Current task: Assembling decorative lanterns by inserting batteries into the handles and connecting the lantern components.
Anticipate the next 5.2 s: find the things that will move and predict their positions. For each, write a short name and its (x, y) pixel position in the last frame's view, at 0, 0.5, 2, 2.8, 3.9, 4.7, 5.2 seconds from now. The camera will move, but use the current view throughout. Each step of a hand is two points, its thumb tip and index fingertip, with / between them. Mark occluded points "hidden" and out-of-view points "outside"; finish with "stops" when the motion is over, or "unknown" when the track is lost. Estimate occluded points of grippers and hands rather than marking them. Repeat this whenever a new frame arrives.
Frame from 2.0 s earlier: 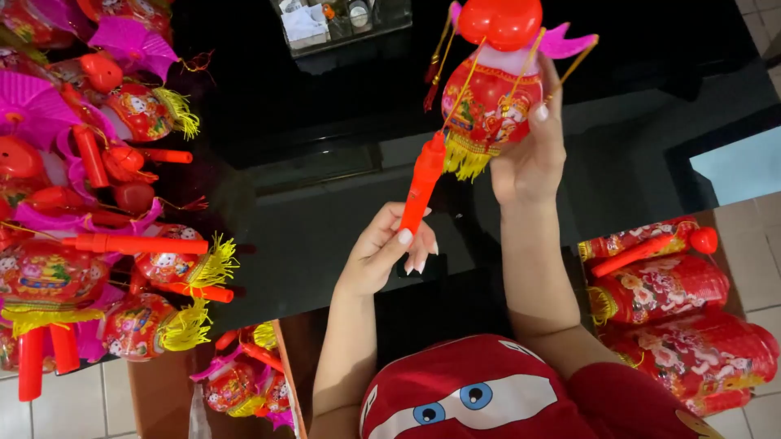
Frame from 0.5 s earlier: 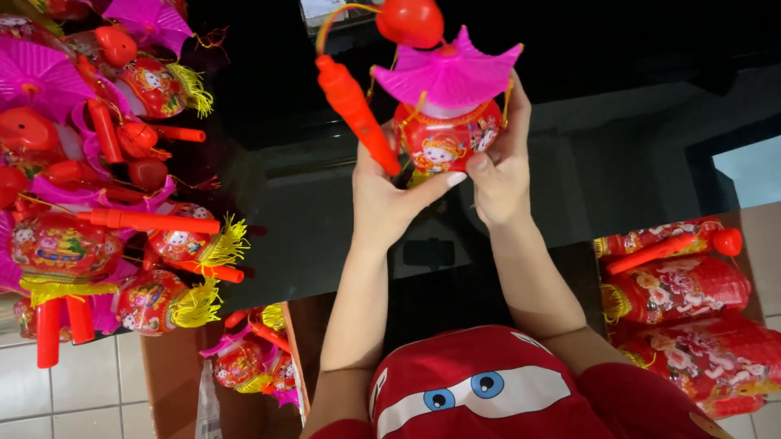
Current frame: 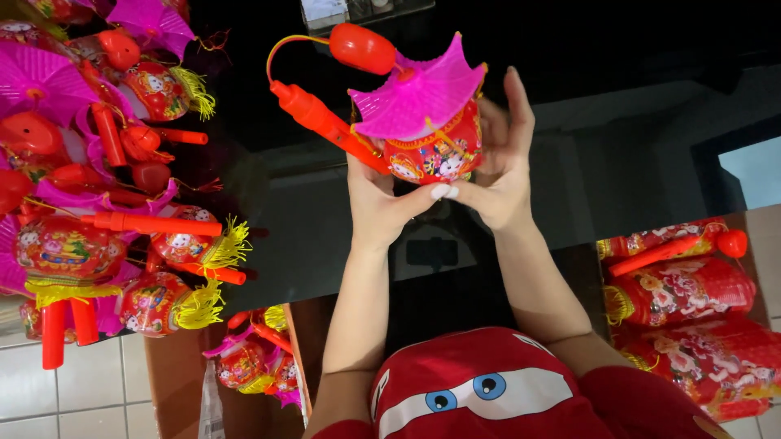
red lantern with pink roof: (427, 128) (448, 153) (441, 175) (407, 179) stops
red tube lantern handle: (336, 130) (344, 145) (348, 168) (440, 186) (453, 185) (451, 188) (436, 178)
left hand: (440, 184)/(391, 130) (440, 207)/(398, 147) (337, 180)/(373, 172) (442, 192)/(434, 161) (406, 178)/(404, 153) (401, 179)/(398, 152) (428, 184)/(403, 173)
right hand: (439, 186)/(510, 79) (445, 210)/(454, 230) (432, 205)/(451, 169) (463, 207)/(453, 206) (495, 199)/(476, 178) (493, 201)/(483, 158) (455, 208)/(467, 183)

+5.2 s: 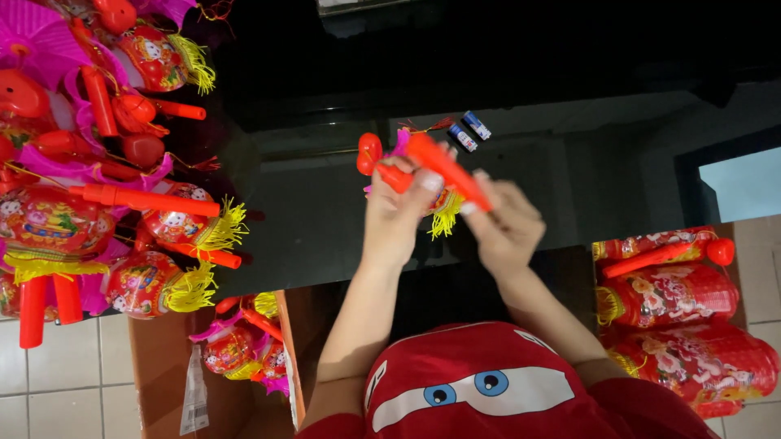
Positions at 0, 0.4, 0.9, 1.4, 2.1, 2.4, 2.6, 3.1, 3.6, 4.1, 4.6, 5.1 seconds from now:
red tube lantern handle: (449, 172) (423, 177) (438, 191) (445, 203) (445, 199) (444, 201) (448, 207) (448, 210) (478, 193) (451, 196) (456, 207) (447, 201)
blue and white battery: (463, 137) (464, 139) (486, 133) (490, 170) hidden hidden hidden hidden hidden hidden hidden hidden
blue and white battery: (476, 124) (476, 124) (476, 124) (476, 124) (476, 124) (473, 117) (505, 133) (477, 204) (506, 157) (434, 175) hidden hidden
left hand: (444, 177)/(418, 164) (436, 187)/(402, 177) (446, 205)/(405, 184) (451, 218)/(409, 197) (448, 221)/(409, 199) (449, 225)/(406, 197) (453, 229)/(411, 201) (461, 232)/(420, 203) (416, 187)/(415, 188) (374, 163)/(412, 148) (409, 176)/(406, 169) (428, 183)/(418, 163)
right hand: (466, 203)/(481, 178) (457, 158)/(470, 137) (490, 138)/(492, 122) (504, 175)/(517, 130) (476, 126)/(481, 100) (476, 122)/(469, 98) (512, 136)/(521, 101) (473, 216)/(481, 199) (486, 192)/(472, 174) (461, 211)/(448, 182) (442, 211)/(445, 184) (450, 209)/(448, 192)

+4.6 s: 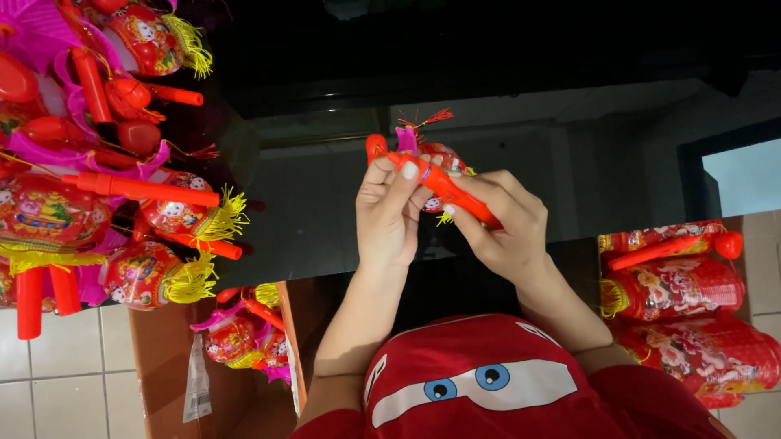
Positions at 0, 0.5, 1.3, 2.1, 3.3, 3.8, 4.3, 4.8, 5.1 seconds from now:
red lantern with pink roof: (437, 160) (437, 160) (437, 160) (437, 160) (437, 160) (473, 215) (436, 192) (419, 182) (427, 187)
red tube lantern handle: (461, 199) (453, 193) (462, 202) (461, 203) (472, 203) (561, 214) (547, 151) (519, 162) (514, 164)
left hand: (412, 167)/(409, 159) (432, 174)/(422, 153) (450, 192)/(439, 158) (449, 192)/(442, 158) (459, 199)/(452, 165) (460, 278)/(425, 150) (437, 220)/(427, 177) (399, 198)/(404, 161) (412, 209)/(411, 166)
right hand: (447, 203)/(451, 176) (456, 202)/(454, 184) (483, 208)/(469, 181) (477, 205)/(468, 163) (457, 215)/(465, 187) (566, 247)/(512, 220) (562, 155)/(510, 183) (528, 157)/(495, 183) (535, 156)/(498, 196)

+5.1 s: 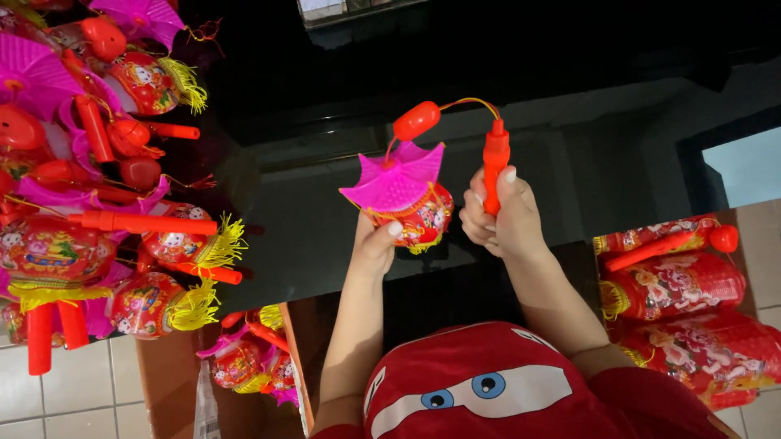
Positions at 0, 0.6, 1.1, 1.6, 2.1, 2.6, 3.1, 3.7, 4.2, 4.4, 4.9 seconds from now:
red lantern with pink roof: (408, 202) (414, 199) (433, 210) (451, 208) (486, 187) (474, 192) (496, 171) (489, 158) (492, 152) (492, 152) (529, 204)
red tube lantern handle: (494, 174) (499, 165) (487, 182) (517, 180) (558, 151) (543, 157) (570, 138) (561, 132) (564, 126) (566, 126) (598, 155)
left hand: (402, 224)/(399, 182) (401, 224)/(403, 193) (418, 259)/(391, 172) (430, 252)/(425, 222) (437, 237)/(437, 249) (443, 228)/(449, 204) (410, 194)/(392, 164) (430, 218)/(425, 201) (455, 221)/(440, 199) (488, 217)/(483, 211) (451, 208)/(422, 157)
right hand: (513, 165)/(482, 206) (496, 170)/(483, 200) (452, 265)/(454, 176) (456, 266)/(475, 175) (454, 232)/(479, 157) (478, 207)/(497, 161) (469, 205)/(493, 162) (470, 205)/(496, 172) (478, 209)/(506, 167) (483, 203)/(515, 151) (482, 201)/(522, 134)

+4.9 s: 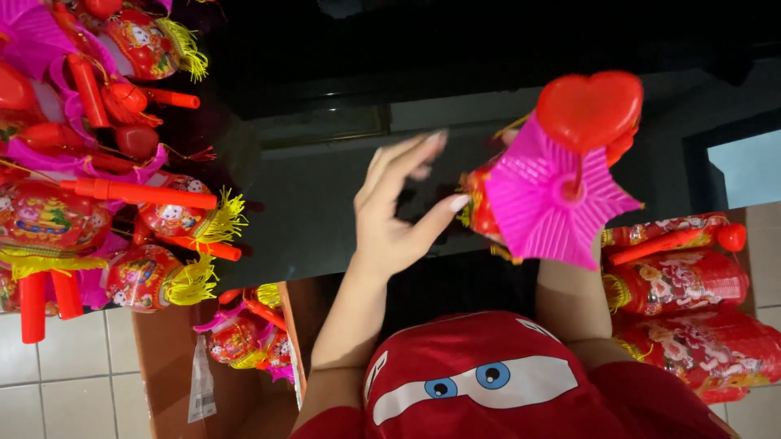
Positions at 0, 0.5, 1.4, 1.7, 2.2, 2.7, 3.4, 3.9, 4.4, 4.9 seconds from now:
red lantern with pink roof: (543, 195) (515, 175) (405, 155) (420, 166) (398, 160) (401, 163) (420, 168) (411, 162) (412, 163) (425, 165)
red tube lantern handle: (620, 146) (593, 142) (588, 155) (597, 152) (534, 181) (526, 175) (503, 149) (488, 152) stops
left hand: (466, 197)/(439, 141) (438, 195)/(435, 178) (405, 194)/(382, 145) (400, 196)/(390, 147) (376, 190)/(383, 158) (380, 194)/(385, 164) (390, 175)/(406, 154) (376, 151)/(405, 144) (375, 150)/(406, 144) (403, 173)/(420, 157)
right hand: (494, 190)/(540, 121) (495, 203)/(557, 111) (576, 173)/(565, 156) (614, 167)/(556, 152) (550, 185)/(500, 198) (545, 175)/(496, 186) (522, 140)/(476, 147) (505, 136)/(464, 139) (505, 137)/(466, 140) (492, 160)/(475, 136)

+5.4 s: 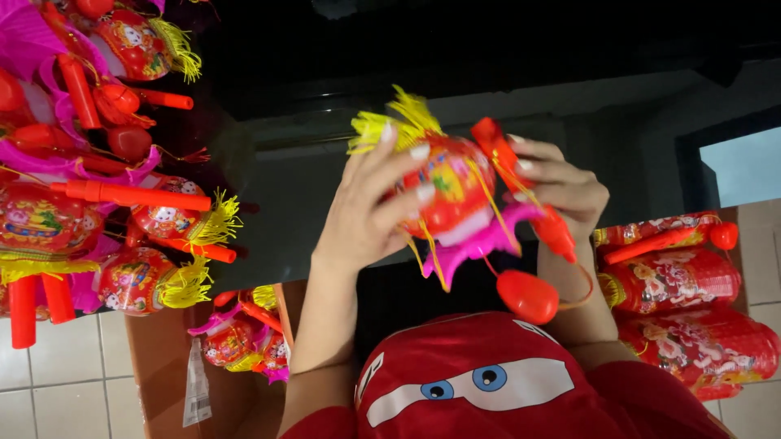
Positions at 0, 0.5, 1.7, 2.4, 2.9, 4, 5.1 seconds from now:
red lantern with pink roof: (445, 195) (443, 205) (439, 198) (396, 176) (344, 180) stops
red tube lantern handle: (519, 183) (547, 191) (503, 94) (472, 143) (467, 156) (465, 150) (474, 155)
left hand: (407, 243)/(433, 189) (445, 241)/(409, 160) (402, 215)/(453, 186) (363, 184)/(411, 177) (431, 301)/(454, 282) (436, 127)/(443, 113) (432, 134)/(441, 117)
right hand: (512, 213)/(518, 196) (526, 208)/(533, 181) (514, 96)/(485, 75) (475, 134)/(451, 128) (466, 165)/(452, 142) (483, 170)/(477, 154) (489, 175)/(500, 152)

